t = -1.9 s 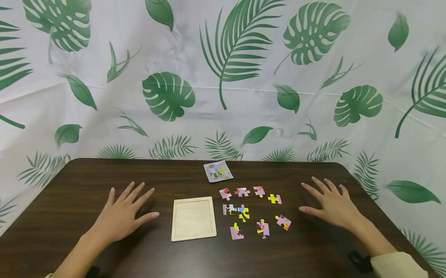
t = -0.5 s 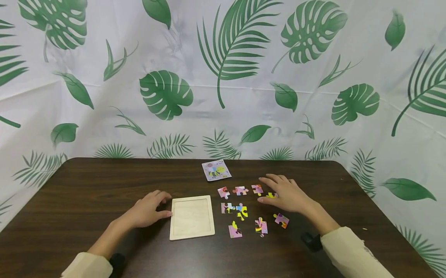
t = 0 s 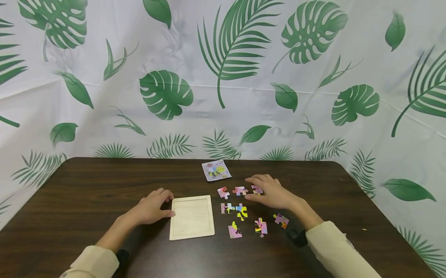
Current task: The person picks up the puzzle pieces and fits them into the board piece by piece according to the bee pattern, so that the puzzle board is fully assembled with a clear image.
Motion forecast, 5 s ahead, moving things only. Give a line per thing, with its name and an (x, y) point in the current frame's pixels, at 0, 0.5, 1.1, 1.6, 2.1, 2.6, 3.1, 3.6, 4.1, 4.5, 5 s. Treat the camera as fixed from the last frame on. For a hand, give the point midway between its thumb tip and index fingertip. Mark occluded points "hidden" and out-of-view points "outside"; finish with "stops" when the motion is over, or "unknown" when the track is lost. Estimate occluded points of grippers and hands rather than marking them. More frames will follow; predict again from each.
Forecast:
pink corner puzzle piece with red patch: (224, 193) (224, 193) (224, 193) (224, 193) (225, 193) (225, 194) (226, 193) (223, 191) (211, 195) (201, 199) (190, 204)
right hand: (248, 189) (238, 191) (228, 192) (228, 193) (230, 194) (230, 195) (231, 194) (229, 192) (217, 195) (208, 199) (197, 204)

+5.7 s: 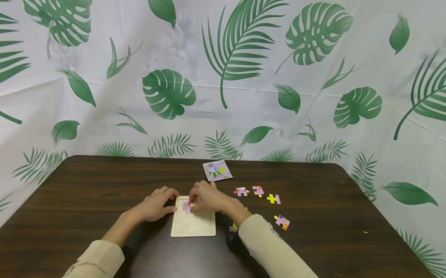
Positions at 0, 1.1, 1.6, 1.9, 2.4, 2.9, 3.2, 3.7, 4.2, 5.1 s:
right hand: (193, 207) (191, 205) (192, 203) (196, 201) (215, 193) (236, 189) (242, 190) (244, 191) stops

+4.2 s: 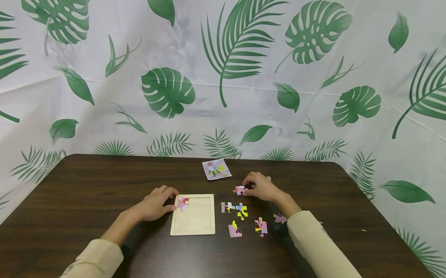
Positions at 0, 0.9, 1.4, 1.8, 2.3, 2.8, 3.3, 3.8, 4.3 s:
pink edge puzzle piece with red tab: (240, 190) (240, 191) (240, 190) (241, 191) (239, 189) (231, 189) (217, 194) (202, 198) (196, 200)
right hand: (245, 190) (245, 192) (246, 191) (246, 192) (245, 190) (237, 191) (223, 195) (209, 198) (202, 202)

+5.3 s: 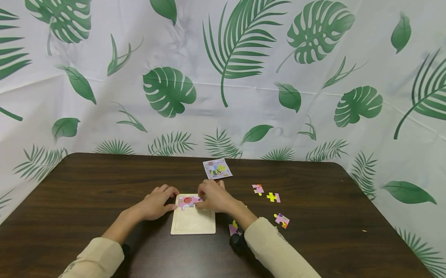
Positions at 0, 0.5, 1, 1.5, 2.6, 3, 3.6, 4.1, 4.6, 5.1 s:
right hand: (200, 202) (200, 203) (200, 203) (199, 203) (199, 204) (200, 202) (209, 197) (222, 191) (236, 188) (249, 186)

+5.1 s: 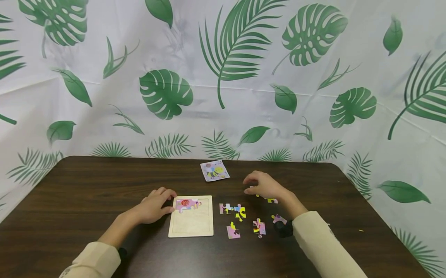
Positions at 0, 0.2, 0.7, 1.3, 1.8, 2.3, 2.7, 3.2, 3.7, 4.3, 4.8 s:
pink corner puzzle piece with yellow tab: hidden (255, 190) (256, 190) (255, 190) (256, 191) (257, 190) (257, 190) (256, 190) (256, 189) (252, 189) (243, 188)
right hand: (246, 187) (252, 186) (259, 189) (260, 190) (260, 190) (260, 190) (260, 190) (260, 190) (260, 190) (256, 190) (246, 188)

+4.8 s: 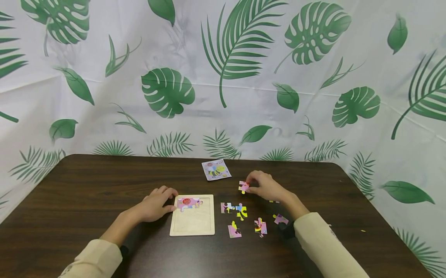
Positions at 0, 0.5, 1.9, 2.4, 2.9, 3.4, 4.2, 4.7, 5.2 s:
pink corner puzzle piece with yellow tab: (245, 187) (229, 190) (205, 203) stops
right hand: (248, 188) (233, 190) (210, 203) stops

